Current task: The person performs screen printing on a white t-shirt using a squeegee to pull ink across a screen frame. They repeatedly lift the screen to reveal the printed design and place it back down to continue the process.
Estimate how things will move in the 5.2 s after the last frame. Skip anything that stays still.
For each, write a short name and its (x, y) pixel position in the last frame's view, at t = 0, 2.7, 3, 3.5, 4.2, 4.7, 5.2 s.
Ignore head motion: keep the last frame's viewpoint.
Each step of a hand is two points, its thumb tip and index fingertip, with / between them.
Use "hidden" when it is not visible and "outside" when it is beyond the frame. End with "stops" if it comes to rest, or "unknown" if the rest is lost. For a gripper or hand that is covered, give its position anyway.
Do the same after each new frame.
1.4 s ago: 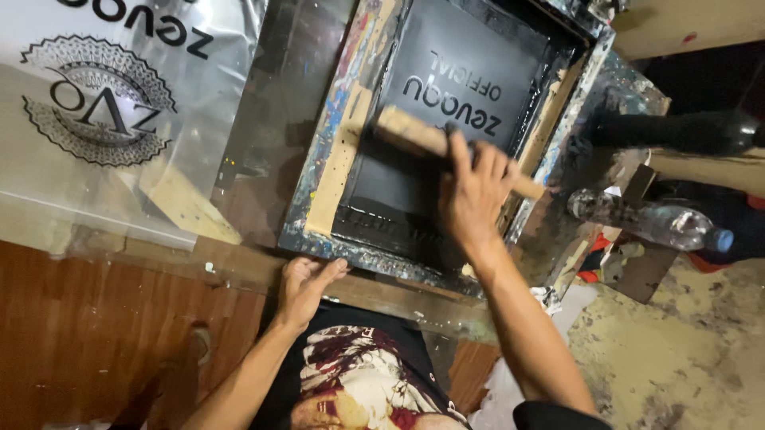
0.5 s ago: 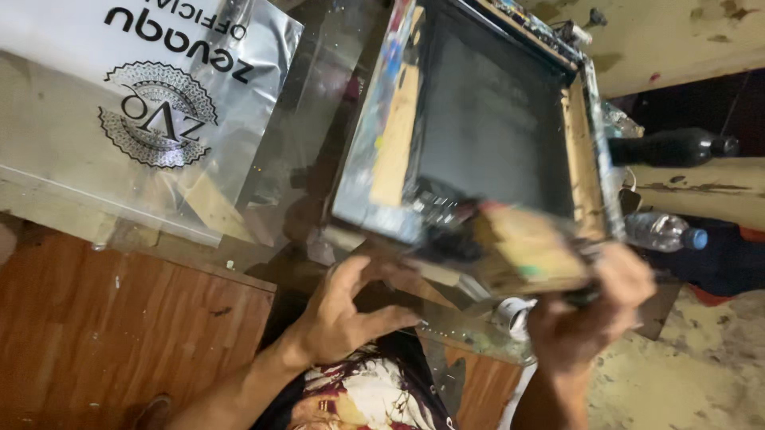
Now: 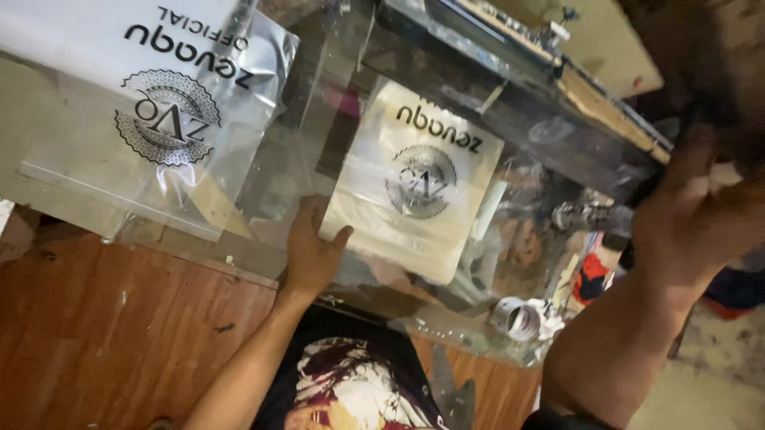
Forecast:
wooden squeegee: (717, 72) hidden (494, 219) (442, 230) (454, 152) (429, 214) (468, 80)
paint-stained screen printing frame: (526, 78) hidden (462, 129) (439, 146) (436, 140) stops
clear plastic bag with logo: (416, 179) (208, 172) (207, 193) (207, 193) hidden hidden hidden
left hand: (350, 224)/(337, 202) (79, 218)/(53, 204) (317, 276)/(288, 228) (349, 287)/(328, 273) (339, 273)/(331, 260) (340, 267)/(333, 260) (344, 261)/(316, 283)

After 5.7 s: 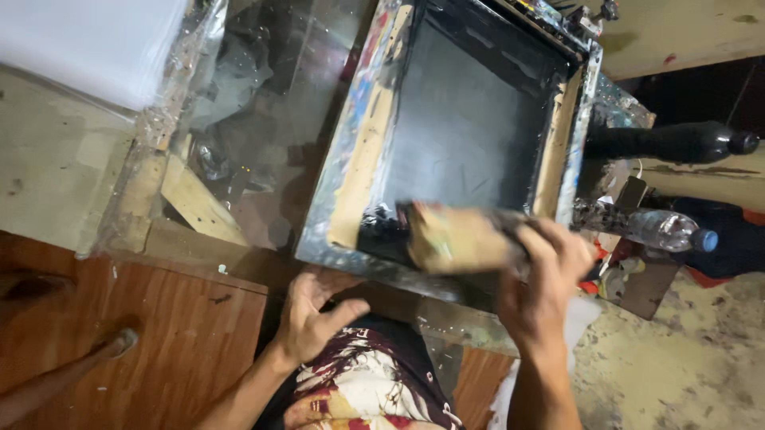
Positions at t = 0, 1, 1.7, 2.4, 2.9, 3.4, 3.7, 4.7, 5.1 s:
wooden squeegee: (478, 239) (718, 188) (506, 71) (428, 239) (445, 167) (489, 49) (485, 167) (673, 153) outside
paint-stained screen printing frame: (460, 137) (520, 132) (446, 141) (446, 141) (446, 141) (446, 141) (446, 141) (511, 125) (553, 114)
clear plastic bag with logo: (413, 198) (413, 198) hidden hidden hidden hidden hidden (423, 194) (439, 202)
left hand: (364, 305)/(347, 281) (356, 245)/(330, 210) (351, 278)/(329, 277) (345, 268)/(333, 256) (347, 269)/(339, 262) (350, 267)/(331, 291) (362, 292)/(333, 293) (341, 228)/(335, 222) (368, 238)/(359, 222)
right hand: (514, 253)/(521, 221) (732, 251)/outside (507, 94)/(514, 59) (431, 249)/(430, 222) (445, 189)/(447, 151) (482, 74)/(496, 18) (499, 181)/(508, 152) unknown

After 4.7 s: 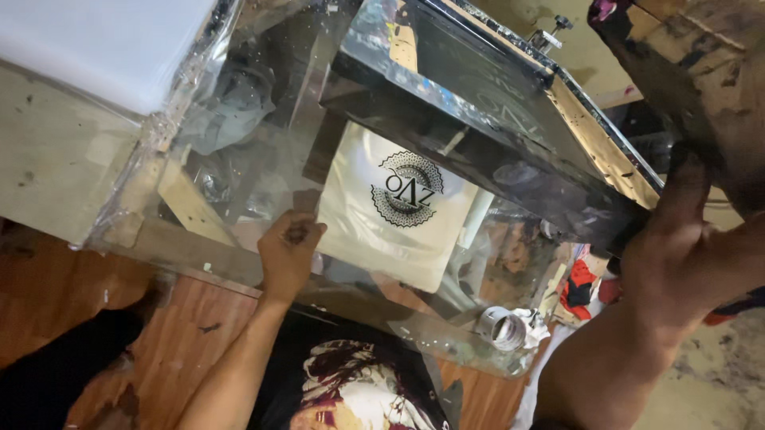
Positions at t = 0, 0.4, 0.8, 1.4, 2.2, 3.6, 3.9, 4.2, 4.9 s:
wooden squeegee: (589, 122) (704, 91) (698, 113) (538, 212) (437, 186) (460, 88) (437, 143) (408, 219) (459, 70)
paint-stained screen printing frame: (469, 122) (499, 105) (492, 112) (460, 139) (425, 149) stops
clear plastic bag with logo: (400, 197) (412, 199) (401, 200) (226, 169) hidden hidden hidden hidden hidden
left hand: (322, 226)/(316, 221) (344, 231)/(337, 218) (320, 225)/(326, 203) (156, 246)/(77, 227) (339, 286)/(314, 286) (334, 271)/(332, 278) (332, 262)/(328, 282) (333, 263)/(331, 279) (332, 267)/(322, 290)

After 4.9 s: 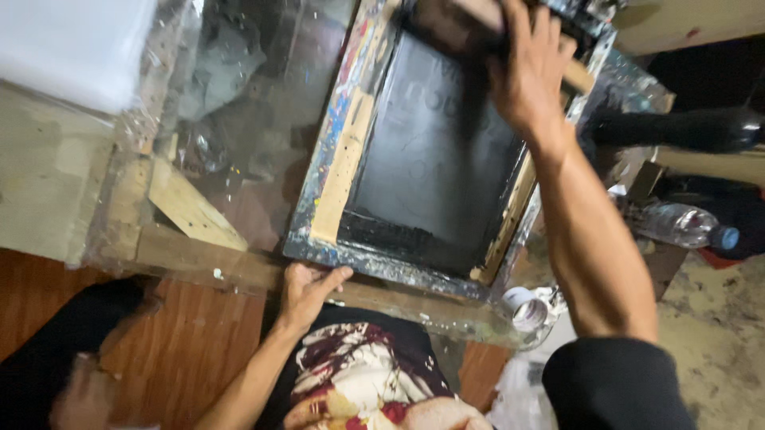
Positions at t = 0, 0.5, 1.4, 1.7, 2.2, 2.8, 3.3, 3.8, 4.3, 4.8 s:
wooden squeegee: (502, 38) (616, 262) outside outside outside (527, 280) (532, 58) (492, 76) (442, 244) (445, 220)
paint-stained screen printing frame: (448, 131) (503, 140) (563, 125) (550, 117) (561, 148) (499, 134) (456, 136) stops
clear plastic bag with logo: hidden hidden (426, 190) (419, 188) (361, 189) (216, 163) (216, 163) (216, 163) hidden hidden
left hand: (350, 271)/(340, 295) (406, 348)/(400, 289) (342, 236)/(343, 238) (348, 232)/(336, 215) (232, 243)/(209, 203) (341, 310)/(318, 265) (353, 285)/(340, 260) (352, 285)/(334, 285) (346, 267)/(335, 253) (349, 262)/(339, 253)
right hand: (490, 68)/(509, 12) (642, 301)/(672, 289) outside outside outside (548, 315)/(569, 288) (529, 82)/(535, 45) (487, 84)/(489, 59) (445, 255)/(441, 234) (439, 232)/(436, 204)

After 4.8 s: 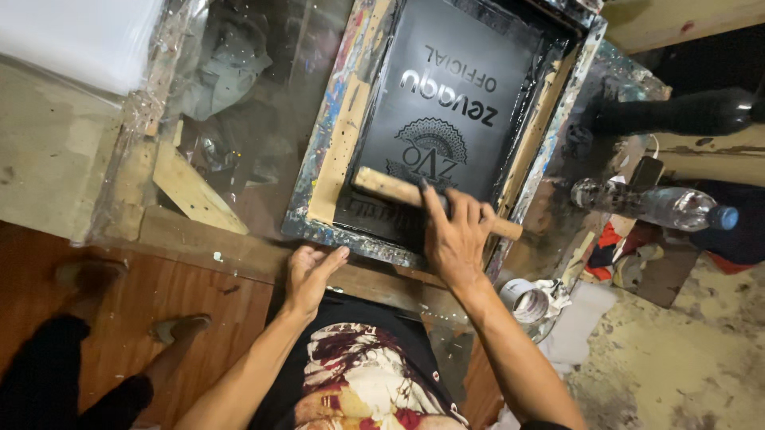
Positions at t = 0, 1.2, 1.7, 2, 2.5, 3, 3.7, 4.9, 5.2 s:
wooden squeegee: (435, 204) (540, 227) (680, 140) outside outside (696, 52) (492, 171) (434, 210) (444, 177)
paint-stained screen printing frame: (445, 125) (481, 106) (527, 87) (551, 77) (530, 84) (514, 88) (449, 118) (445, 126) (445, 126)
clear plastic bag with logo: hidden hidden (415, 177) (413, 170) (416, 170) (240, 166) (208, 166) hidden hidden
left hand: (343, 253)/(334, 246) (391, 330)/(397, 266) (332, 229)/(314, 199) (322, 217)/(322, 213) (338, 219)/(342, 205) (100, 228)/(76, 198) (355, 293)/(335, 264) (345, 254)/(338, 248) (348, 258)/(343, 257)
right hand: (430, 217)/(425, 188) (573, 257)/(605, 226) unknown

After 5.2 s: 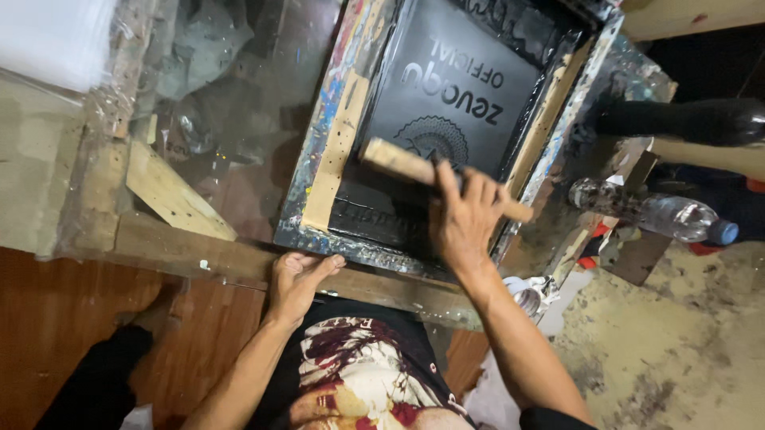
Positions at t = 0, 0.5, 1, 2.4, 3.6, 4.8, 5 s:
wooden squeegee: (445, 179) (509, 22) (545, 279) outside (447, 267) (432, 217) (441, 191)
paint-stained screen printing frame: (448, 119) (448, 119) (492, 125) (544, 94) (453, 130) stops
clear plastic bag with logo: hidden hidden hidden (421, 190) (160, 185) hidden hidden
left hand: (341, 261)/(336, 258) (337, 263)/(341, 264) (389, 365)/(389, 293) (341, 230)/(344, 209) (333, 301)/(310, 281) (323, 258)/(311, 246) (325, 263)/(312, 251)
right hand: (437, 204)/(441, 167) (493, 48)/outside (580, 298)/(613, 277) outside (461, 282)/(452, 250) (424, 233)/(425, 200) (433, 215)/(438, 176)

